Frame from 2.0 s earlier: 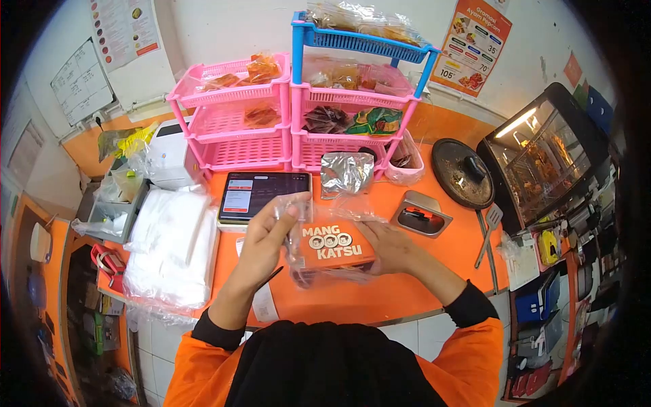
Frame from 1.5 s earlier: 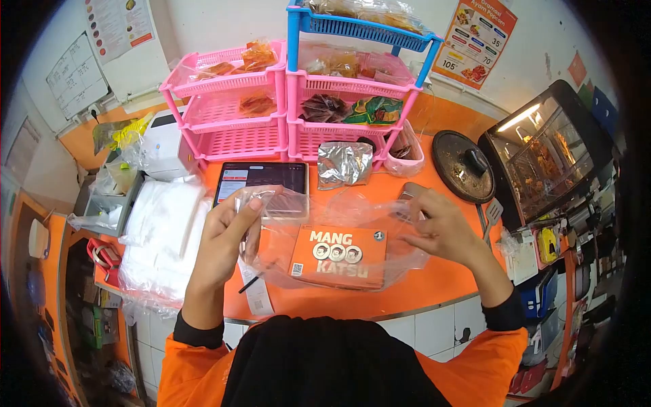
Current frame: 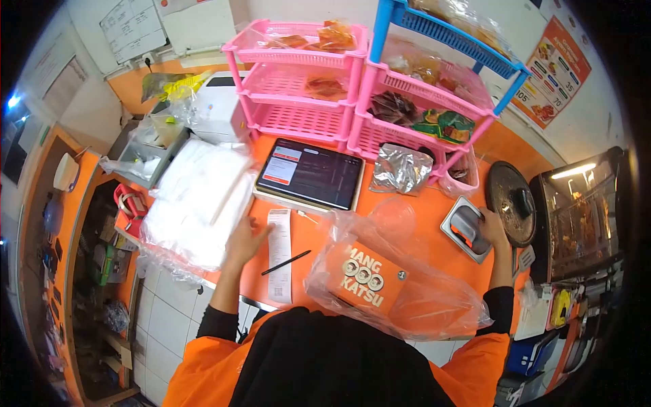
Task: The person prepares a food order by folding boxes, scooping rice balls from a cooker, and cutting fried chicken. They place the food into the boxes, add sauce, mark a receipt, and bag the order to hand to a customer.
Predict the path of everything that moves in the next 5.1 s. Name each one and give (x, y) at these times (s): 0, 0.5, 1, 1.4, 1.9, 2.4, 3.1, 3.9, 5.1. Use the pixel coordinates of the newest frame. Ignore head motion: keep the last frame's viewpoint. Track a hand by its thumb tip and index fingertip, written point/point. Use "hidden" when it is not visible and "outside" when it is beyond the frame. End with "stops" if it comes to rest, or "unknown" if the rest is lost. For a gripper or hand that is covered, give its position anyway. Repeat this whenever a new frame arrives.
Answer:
clear plastic bag: (384, 280) (384, 280) (378, 284) (380, 267) (390, 288) (382, 268) (378, 275) (381, 281) (385, 287)
white paper receipt: (279, 255) (269, 165) (387, 292) (372, 270) stops
left hand: (268, 222)/(257, 218) (281, 222)/(240, 189) (329, 268)/(327, 249) (319, 296)/(319, 223) (352, 277)/(366, 266) (382, 283)/(389, 259) (383, 286)/(392, 259) (381, 272)/(390, 264) (376, 269)/(388, 259)
right hand: (479, 222)/(478, 214) (450, 216)/(453, 155) (393, 309)/(382, 300) (374, 296)/(378, 264) (433, 345)/(437, 324) (366, 286)/(380, 264) (420, 291)/(422, 262) (466, 236)/(467, 236) (404, 283)/(408, 272)

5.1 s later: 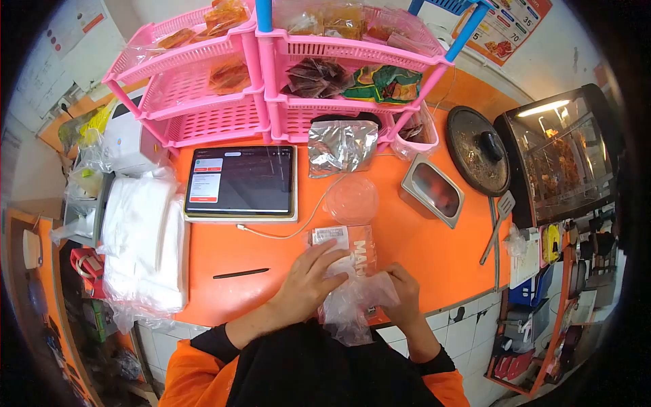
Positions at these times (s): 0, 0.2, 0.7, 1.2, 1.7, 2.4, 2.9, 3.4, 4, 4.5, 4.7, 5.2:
orange and navy Mang Katsu food boxes: (348, 273) (348, 273) (348, 273) (348, 273) (348, 273) (348, 273) hidden hidden (76, 374) hidden hidden hidden
clear plastic bag: (351, 290) (351, 287) (346, 269) (349, 269) (349, 268) (344, 269) hidden hidden hidden hidden hidden hidden
white paper receipt: (336, 259) (336, 259) (336, 259) (336, 259) (336, 259) (336, 259) hidden hidden (72, 372) hidden hidden hidden
left hand: (331, 284)/(343, 271) (330, 287)/(341, 276) (333, 277)/(332, 268) (338, 272)/(330, 269) (336, 273)/(328, 270) (322, 295)/(328, 280) (310, 297)/(310, 288) (118, 401)/(113, 394) unknown
right hand: (370, 288)/(372, 276) (365, 294)/(368, 280) (360, 292)/(362, 279) (343, 292)/(344, 283) (341, 288)/(349, 279) (337, 287)/(354, 276) (213, 303)/(218, 276) (94, 367)/(88, 351) unknown

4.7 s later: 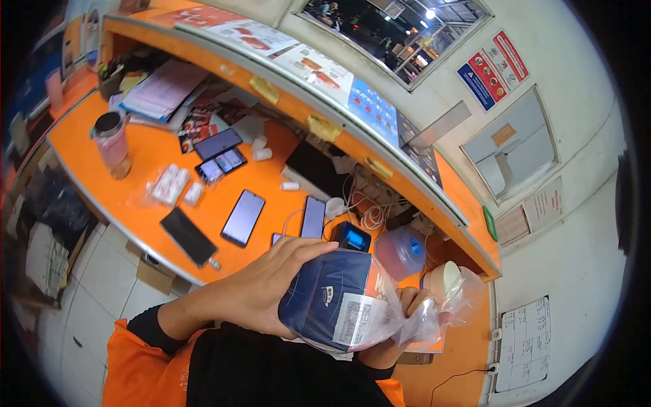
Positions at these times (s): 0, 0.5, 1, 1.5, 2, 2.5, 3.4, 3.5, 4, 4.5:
orange and navy Mang Katsu food boxes: (338, 301) (364, 220) (409, 214) (433, 195) (429, 166) (417, 124) (380, 69) (375, 63) (364, 54) (359, 59)
clear plastic bag: (366, 305) (390, 211) (439, 212) (448, 192) (443, 163) (429, 120) (386, 62) (381, 57) (369, 51) (364, 55)
white paper receipt: (362, 319) (384, 238) (426, 229) (457, 199) (451, 159) (436, 111) hidden hidden hidden hidden
left hand: (310, 333)/(335, 245) (347, 224)/(372, 153) (366, 64)/(374, 53) (317, 30)/(308, 31) (315, 30)/(310, 28) (277, 6)/(271, 12) (271, 5)/(266, 8) stops
right hand: (455, 321)/(418, 313) (462, 244)/(436, 234) (486, 189)/(469, 186) (501, 185)/(487, 182) (506, 156)/(494, 153) (490, 102)/(478, 104) (399, 34)/(403, 40) (402, 25)/(402, 37) (402, 14)/(387, 31) (402, 22)/(378, 34)

